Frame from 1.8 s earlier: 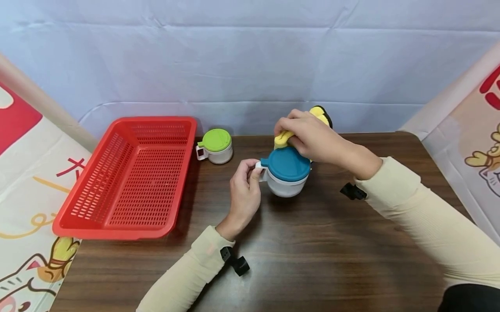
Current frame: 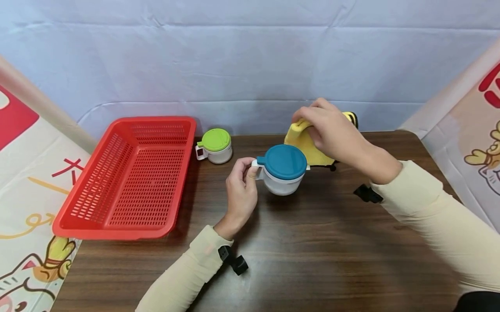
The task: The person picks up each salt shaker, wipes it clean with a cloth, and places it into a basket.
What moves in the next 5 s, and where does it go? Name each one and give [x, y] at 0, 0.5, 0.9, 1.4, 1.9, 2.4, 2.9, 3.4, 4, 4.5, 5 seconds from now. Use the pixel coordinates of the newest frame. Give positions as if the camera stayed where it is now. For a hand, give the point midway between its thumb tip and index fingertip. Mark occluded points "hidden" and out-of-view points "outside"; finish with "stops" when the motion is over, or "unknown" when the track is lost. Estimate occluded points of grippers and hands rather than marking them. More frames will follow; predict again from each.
yellow cloth with black trim: [312, 146] [335, 169] [326, 175] [325, 173] [322, 168] [317, 159] [316, 134] [307, 121] [304, 121] [283, 140] [300, 133]
right hand: [307, 123] [327, 148] [320, 155] [316, 150] [313, 143] [305, 137] [291, 140] [278, 146] [276, 149] [283, 131] [309, 106]

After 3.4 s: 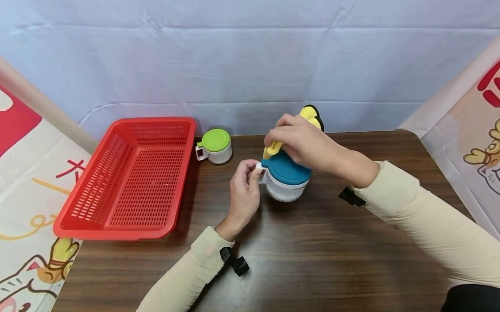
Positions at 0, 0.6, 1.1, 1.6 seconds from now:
yellow cloth with black trim: [307, 121] [304, 121] [283, 140] [300, 134]
right hand: [278, 146] [276, 149] [283, 131] [309, 106]

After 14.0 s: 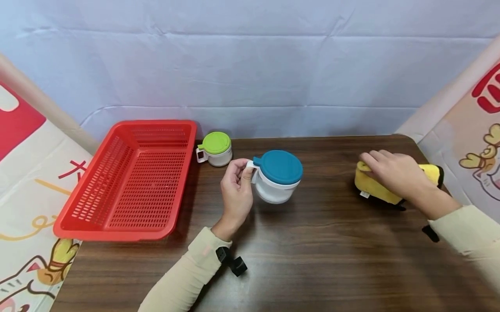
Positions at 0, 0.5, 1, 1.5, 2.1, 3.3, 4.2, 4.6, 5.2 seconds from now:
white salt shaker with blue lid: [278, 176] [277, 176] [277, 176] [273, 177] [252, 178] [201, 152] [168, 120] [165, 119] [161, 126]
yellow cloth with black trim: [387, 185] [379, 201] [386, 203] stops
left hand: [258, 164] [257, 163] [257, 163] [253, 163] [232, 163] [177, 134] [146, 101] [146, 100] [147, 110]
right hand: [367, 165] [368, 188] [366, 193] [367, 195] stops

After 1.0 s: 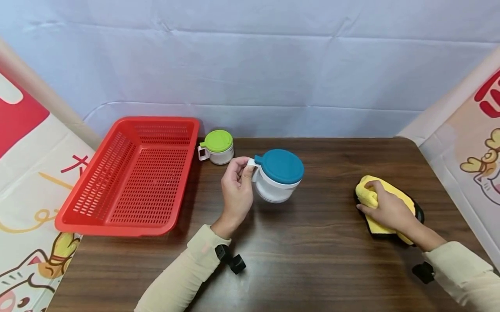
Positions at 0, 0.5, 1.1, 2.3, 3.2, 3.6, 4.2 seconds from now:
white salt shaker with blue lid: [279, 175] [274, 176] [254, 177] [204, 150] [171, 117] [168, 116] [163, 123]
left hand: [259, 162] [254, 162] [234, 162] [181, 131] [150, 97] [150, 97] [151, 107]

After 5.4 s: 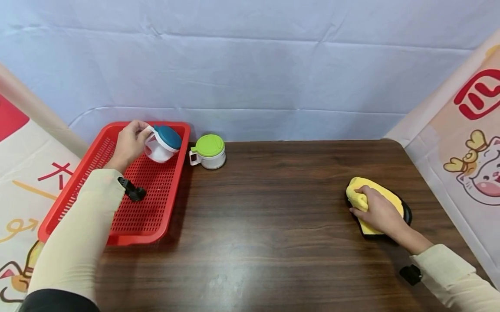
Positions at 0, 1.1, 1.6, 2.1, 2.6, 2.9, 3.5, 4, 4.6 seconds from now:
white salt shaker with blue lid: [163, 143] [159, 150] [156, 151] [157, 153] [162, 152] stops
left hand: [156, 129] [145, 140] [140, 143] [143, 147] [150, 147] [154, 147] [153, 146] [146, 136] [145, 125]

